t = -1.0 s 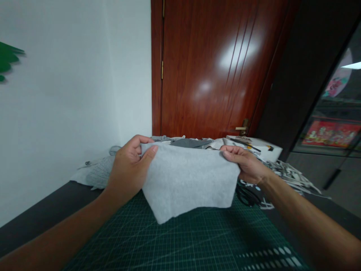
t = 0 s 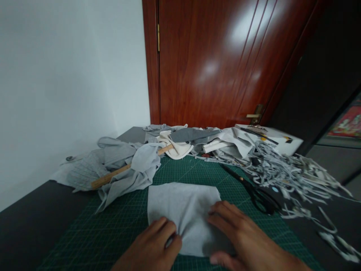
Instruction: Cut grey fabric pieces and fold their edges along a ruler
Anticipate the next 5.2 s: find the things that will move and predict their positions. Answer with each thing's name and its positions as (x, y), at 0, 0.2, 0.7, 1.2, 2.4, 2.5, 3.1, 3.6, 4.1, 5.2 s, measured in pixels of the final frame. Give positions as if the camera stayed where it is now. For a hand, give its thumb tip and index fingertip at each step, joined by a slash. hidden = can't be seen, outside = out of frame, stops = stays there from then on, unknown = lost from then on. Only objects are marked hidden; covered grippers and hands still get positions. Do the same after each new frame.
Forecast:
light grey rectangular fabric piece: (185, 215) (185, 212) (195, 191) (200, 176) (190, 218) (191, 218) (191, 218) (192, 218) (191, 220) (192, 214)
left hand: (166, 253)/(179, 252) (168, 252)/(182, 239) (160, 189)/(171, 191) (167, 151)/(165, 156) unknown
right hand: (213, 256)/(205, 230) (202, 247)/(196, 238) (225, 185)/(212, 177) (227, 158)/(226, 156) (238, 230)/(235, 237) (232, 210)/(230, 220) (205, 187)/(204, 182) (206, 184)/(210, 181) (211, 187)/(212, 183) (214, 185)/(224, 186)

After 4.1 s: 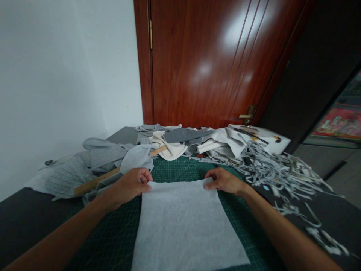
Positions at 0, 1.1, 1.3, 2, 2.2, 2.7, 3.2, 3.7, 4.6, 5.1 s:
light grey rectangular fabric piece: (185, 224) (186, 218) (187, 218) (178, 221) (178, 219) (177, 215) (174, 213) (176, 210) (176, 217) (170, 219)
left hand: (153, 189)/(151, 184) (209, 227)/(209, 199) (209, 230)/(209, 198) (197, 238)/(202, 203) (198, 237)/(203, 203) (204, 218)/(210, 204) (221, 237)/(217, 199) (231, 262)/(219, 197) (184, 247)/(195, 202) (183, 252)/(188, 204)
right hand: (205, 189)/(206, 184) (208, 187)/(218, 187) (206, 185)/(214, 186) (205, 198)/(209, 188) (204, 186)/(203, 178) (203, 187)/(203, 184) (202, 185)/(207, 182) (209, 195)/(209, 190) (205, 258)/(202, 203) (199, 240)/(190, 206)

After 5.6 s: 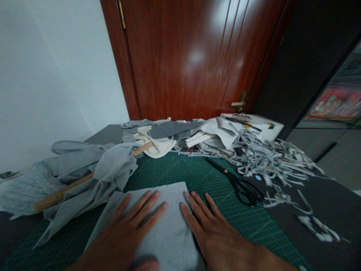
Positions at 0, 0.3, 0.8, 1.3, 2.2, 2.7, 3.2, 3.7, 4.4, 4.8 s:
wooden ruler: (96, 174) (96, 174) (96, 174) (96, 174) (100, 168) (57, 154) (110, 186) (170, 223) (166, 218) (177, 221)
left hand: (161, 266)/(169, 209) (162, 243)/(172, 198) (190, 236)/(192, 195) outside/(193, 194) (88, 181)/(87, 185) (45, 160)/(63, 160) unknown
right hand: (193, 256)/(179, 208) outside/(187, 201) (206, 234)/(195, 229) (197, 265)/(185, 196) outside/(180, 193) outside/(178, 192) outside/(179, 190) outside/(180, 190) outside/(181, 186) outside/(181, 185)

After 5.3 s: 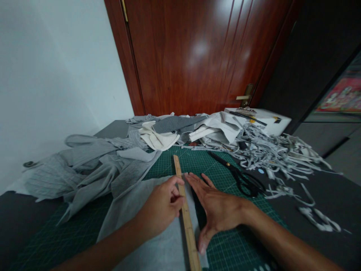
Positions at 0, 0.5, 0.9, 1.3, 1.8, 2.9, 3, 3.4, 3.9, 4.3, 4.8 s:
wooden ruler: (185, 211) (185, 209) (183, 200) stops
small light blue tailor's chalk: (261, 171) (261, 171) (261, 171) (261, 171) (261, 171) (261, 171) (261, 171) (261, 171) (261, 171) (261, 171) (257, 160)
left hand: (185, 197)/(187, 187) (188, 222)/(189, 180) (190, 246)/(187, 179) unknown
right hand: (201, 265)/(183, 178) (200, 264)/(184, 176) (198, 260)/(184, 174) (198, 258)/(186, 174) (198, 261)/(186, 174) (198, 262)/(185, 175) (197, 261)/(185, 174) (200, 261)/(184, 174) (198, 253)/(186, 175) (258, 165)/(259, 170) (254, 158)/(254, 163)

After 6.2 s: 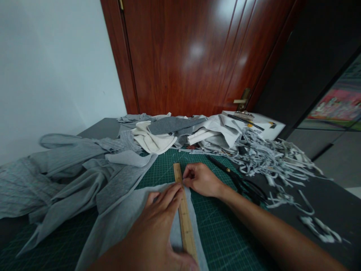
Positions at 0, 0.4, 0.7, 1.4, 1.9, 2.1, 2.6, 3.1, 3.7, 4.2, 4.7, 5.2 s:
small light blue tailor's chalk: (183, 181) (184, 179) (185, 183) (187, 181) (184, 181) (185, 184) (183, 187) (184, 189) (186, 186) (187, 206) (188, 201) (191, 223)
right hand: (186, 181)/(184, 181) (187, 178)/(185, 180) (188, 182)/(185, 183) (191, 181)/(186, 182) (188, 181)/(184, 181) (188, 184)/(184, 184) (188, 187)/(184, 187) (188, 188)/(184, 189) (188, 187)/(185, 188) (192, 207)/(190, 209) (193, 200)/(189, 202) (198, 223)/(196, 228)

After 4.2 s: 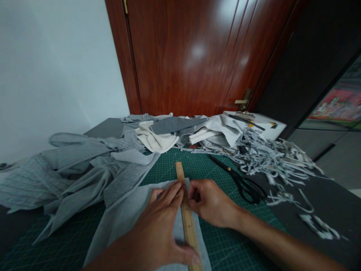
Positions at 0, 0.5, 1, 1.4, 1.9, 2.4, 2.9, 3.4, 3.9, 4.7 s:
light grey rectangular fabric piece: (150, 225) (150, 225) (150, 225) (150, 225) (150, 225) (150, 225) (150, 225) (150, 225) (150, 225) (160, 226)
wooden ruler: (187, 213) (187, 213) (187, 213) (187, 213) (187, 213) (187, 213) (187, 213) (187, 213) (186, 213) (207, 210)
small light blue tailor's chalk: (189, 201) (190, 196) (193, 216) (200, 229) (210, 247) (213, 225) (215, 208) (208, 169) (218, 176) (218, 176)
left hand: outside/(190, 188) outside/(190, 187) (201, 270)/(188, 189) (194, 268)/(189, 189) (195, 270)/(188, 189) (192, 266)/(188, 188) outside/(190, 188) (200, 269)/(188, 186) (199, 260)/(188, 185) (159, 220)/(168, 196)
right hand: (194, 202)/(192, 204) (195, 196)/(191, 198) (200, 218)/(198, 222) (212, 270)/outside (216, 256)/(214, 255) outside (218, 210)/(209, 208) (210, 169)/(207, 173) (184, 202)/(187, 206) (193, 198)/(196, 197)

